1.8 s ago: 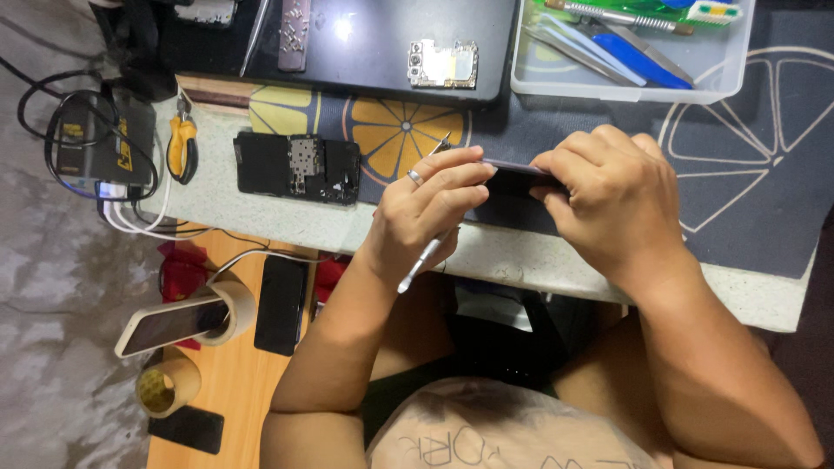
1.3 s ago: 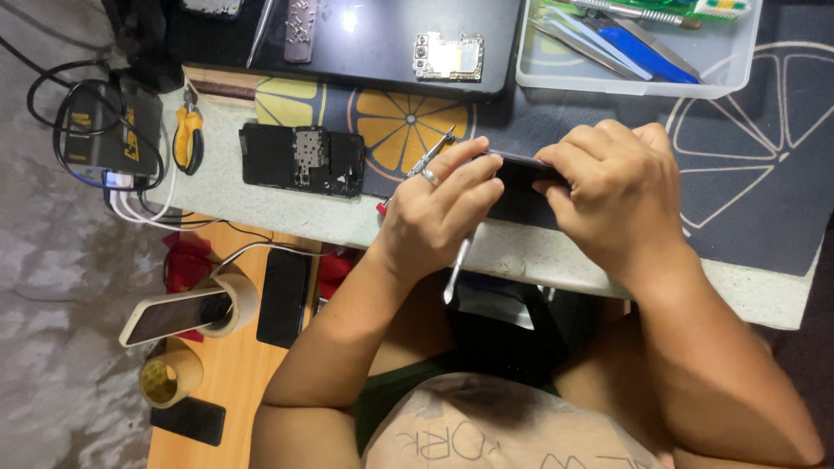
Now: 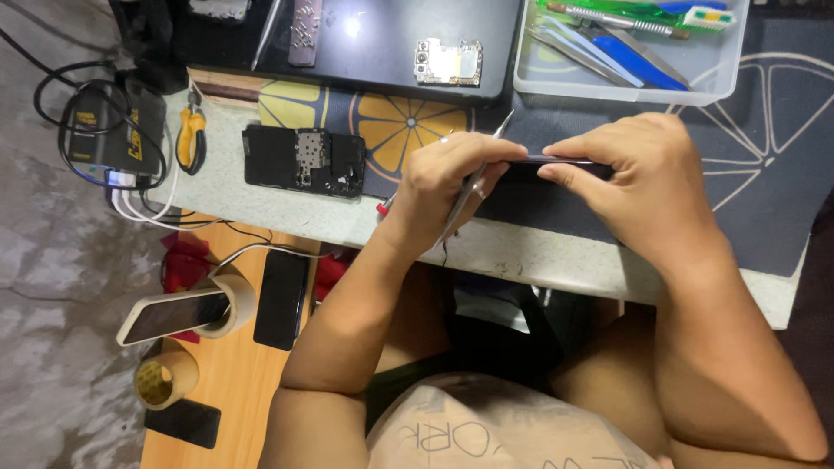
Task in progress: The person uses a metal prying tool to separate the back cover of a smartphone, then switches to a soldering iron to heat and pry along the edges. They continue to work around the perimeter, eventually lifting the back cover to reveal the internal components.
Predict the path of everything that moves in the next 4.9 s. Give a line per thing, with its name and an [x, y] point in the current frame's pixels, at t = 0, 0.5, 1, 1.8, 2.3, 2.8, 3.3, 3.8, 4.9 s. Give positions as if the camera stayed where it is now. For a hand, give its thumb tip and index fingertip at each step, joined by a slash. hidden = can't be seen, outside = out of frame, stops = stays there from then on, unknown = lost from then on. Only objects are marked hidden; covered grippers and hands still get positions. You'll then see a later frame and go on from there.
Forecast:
dark smartphone with exposed back: [545, 167] [525, 170] [525, 174] [518, 127] [521, 134] [515, 143] [510, 132] [524, 138] outside
thin flat metal prying tool: [473, 180] [390, 195] [426, 233] [418, 172] [422, 187] [415, 187] [411, 168] [427, 178] [407, 69]
left hand: [502, 164]/[514, 147] [430, 168]/[426, 128] [476, 197]/[465, 185] [474, 152]/[442, 114] [470, 154]/[458, 135] [466, 148]/[454, 131] [460, 135]/[447, 117] [461, 142]/[463, 128] [433, 18]/outside
right hand: [544, 173]/[554, 153] [533, 172]/[535, 157] [533, 171]/[538, 163] [569, 116]/[566, 110] [564, 130]/[549, 119] [554, 140]/[546, 138] [551, 135]/[543, 125] [565, 133]/[557, 128] outside

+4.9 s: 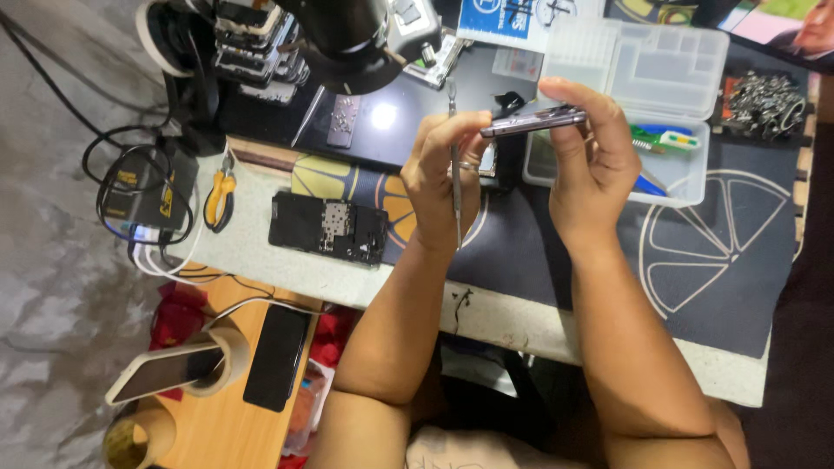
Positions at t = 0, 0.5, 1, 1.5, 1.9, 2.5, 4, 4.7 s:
dark smartphone with exposed back: [534, 122] [538, 117] [533, 112] [539, 113] [539, 112] [542, 115] [564, 114] [567, 113]
thin flat metal prying tool: [455, 169] [462, 163] [468, 165] [477, 167] [474, 169] [476, 169] [457, 166] [446, 173]
left hand: [480, 131]/[480, 115] [478, 130]/[482, 110] [488, 127]/[493, 113] [499, 129]/[502, 117] [494, 131]/[498, 121] [498, 129]/[501, 117] [485, 123]/[474, 100] [479, 132]/[465, 118]
right hand: [554, 118]/[558, 92] [558, 116]/[560, 92] [561, 125]/[563, 102] [573, 125]/[577, 95] [568, 130]/[570, 104] [571, 127]/[575, 98] [642, 135]/[630, 129] [660, 127]/[657, 70]

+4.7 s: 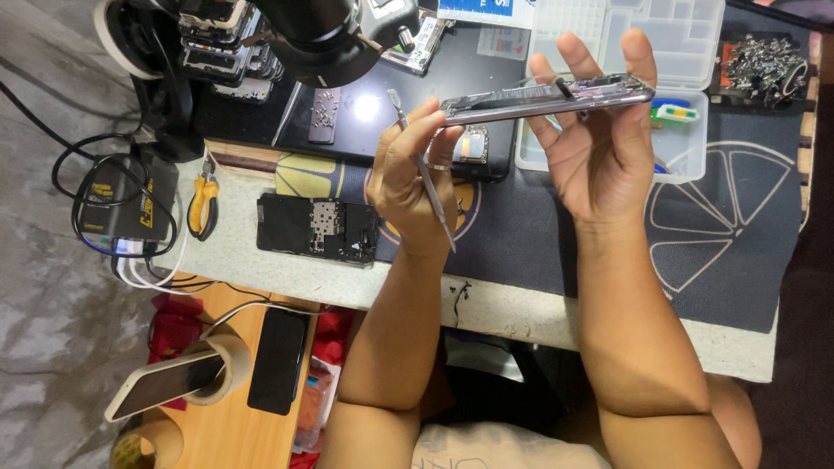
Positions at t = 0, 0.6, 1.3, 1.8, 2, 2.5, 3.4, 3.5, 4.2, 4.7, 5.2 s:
dark smartphone with exposed back: [545, 100] [555, 101] [596, 206] [564, 217] [575, 214] [592, 204] [597, 209] stops
thin flat metal prying tool: [424, 172] [427, 173] [459, 277] [483, 294] [492, 279] [531, 294] [539, 309] [539, 310] [554, 307] [557, 308] [549, 312]
left hand: [455, 126]/[438, 114] [459, 129]/[443, 116] [505, 254]/[494, 244] [527, 266]/[525, 240] [559, 243]/[551, 224] [579, 243]/[570, 244] [580, 248]/[577, 252] [580, 249]/[578, 253] [584, 258]/[578, 263] stops
right hand: [643, 108]/[637, 47] [658, 98]/[639, 55] [649, 194]/[677, 176] [593, 186]/[611, 162] [595, 196]/[613, 171] [593, 200]/[614, 179] [585, 216]/[618, 187] [584, 218]/[619, 189] [583, 216]/[621, 194] [580, 215]/[620, 196] [577, 218]/[617, 202]

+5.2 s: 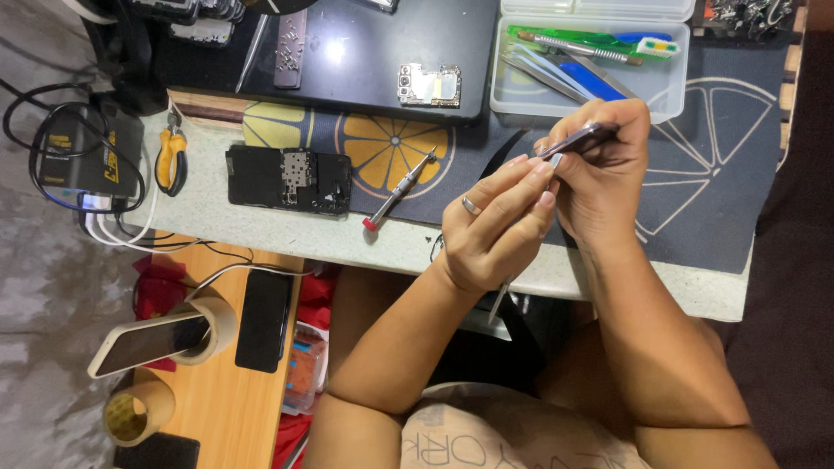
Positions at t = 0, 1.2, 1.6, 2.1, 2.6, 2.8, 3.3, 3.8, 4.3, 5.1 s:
dark smartphone with exposed back: [568, 146] [559, 151] [549, 158] [541, 161] [537, 166] [542, 166] [537, 166] [549, 194] [549, 239] [545, 235]
thin flat metal prying tool: [520, 245] [497, 255] [516, 255] [502, 260] [499, 264] [472, 255] [484, 262] [496, 278] hidden hidden
left hand: [552, 185]/[546, 195] [540, 185]/[532, 189] [545, 190]/[538, 196] [533, 190]/[529, 193] [530, 184]/[523, 194] [523, 187]/[512, 194] [522, 190]/[515, 197] [521, 226]/[522, 234] [532, 65]/[512, 44] [560, 21]/[554, 24]
right hand: [553, 152]/[594, 135] [541, 158]/[594, 143] [540, 160]/[593, 148] [539, 166]/[591, 160] [535, 162]/[586, 164] [529, 169]/[582, 167] [525, 170]/[580, 167] [540, 195]/[592, 190] [492, 241]/[552, 218] [486, 238]/[541, 213]

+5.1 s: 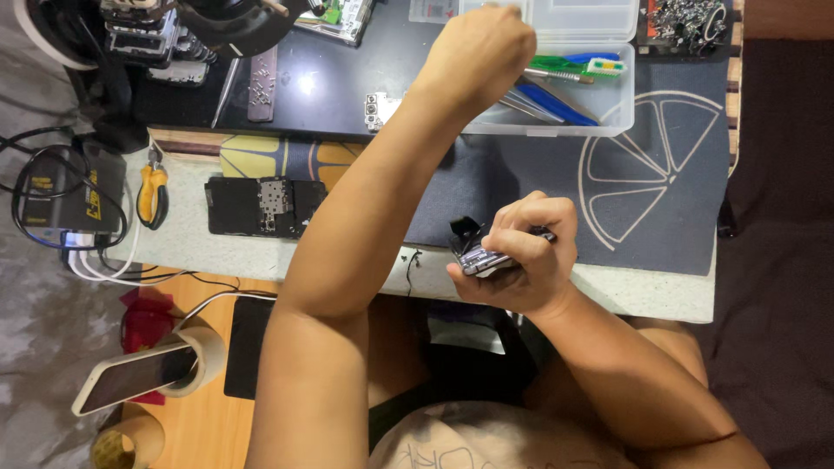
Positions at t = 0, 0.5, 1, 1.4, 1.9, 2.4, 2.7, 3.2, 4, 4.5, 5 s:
dark smartphone with exposed back: [498, 254] [486, 194] [493, 164] [477, 168] [480, 166] [480, 166] [478, 166] [480, 166] [486, 166] [495, 159] [495, 160]
pen-shaped metal tool with ribbed handle: [547, 72] [521, 63] [392, 237] [404, 265] [431, 268] [443, 280] [446, 280] [433, 283] [431, 281] [412, 221] [405, 207]
left hand: [512, 50]/[507, 54] [472, 62]/[472, 54] [452, 187]/[435, 179] [450, 204]/[427, 206] [464, 201]/[448, 207] [464, 206]/[452, 213] [466, 204]/[457, 211] [459, 203]/[455, 209] [464, 198]/[453, 207] [471, 181]/[451, 182] [471, 181]/[454, 182]
right hand: [445, 260]/[491, 234] [448, 192]/[497, 168] [521, 129]/[534, 116] [499, 150]/[507, 140] [500, 150]/[506, 142] [500, 154]/[509, 145] [499, 155]/[508, 147] [502, 155]/[508, 147] [510, 156]/[512, 148] [522, 146]/[515, 140] [522, 148]/[512, 143]

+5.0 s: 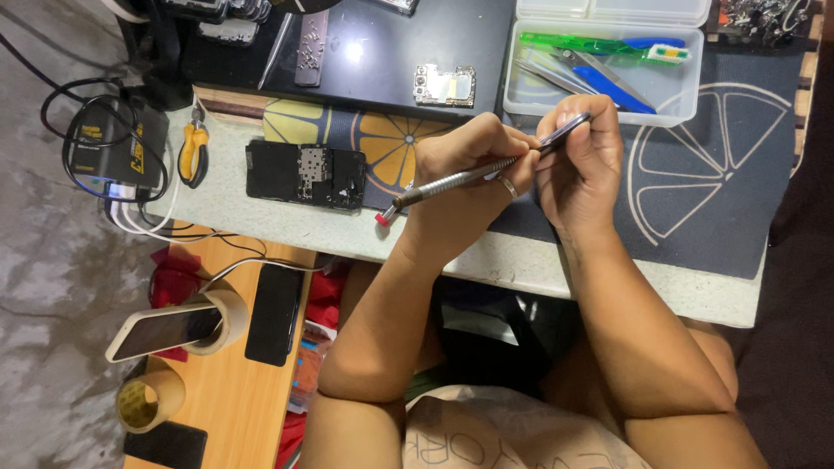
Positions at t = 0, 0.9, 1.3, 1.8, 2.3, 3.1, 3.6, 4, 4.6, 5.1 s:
dark smartphone with exposed back: [555, 138] [553, 138] [554, 136] [546, 129] [558, 116] [554, 118] stops
pen-shaped metal tool with ribbed handle: [463, 177] [467, 199] [451, 165] [478, 221] [488, 229] [448, 183] [484, 230] [449, 196] [475, 229] [480, 222]
right hand: [588, 126]/[574, 121] [584, 125]/[568, 119] [587, 127]/[568, 122] [558, 126]/[564, 117] [555, 118]/[595, 89] [558, 120]/[588, 96] [558, 115]/[592, 93] [560, 119]/[592, 96] [554, 126]/[584, 98] [553, 125]/[586, 99]

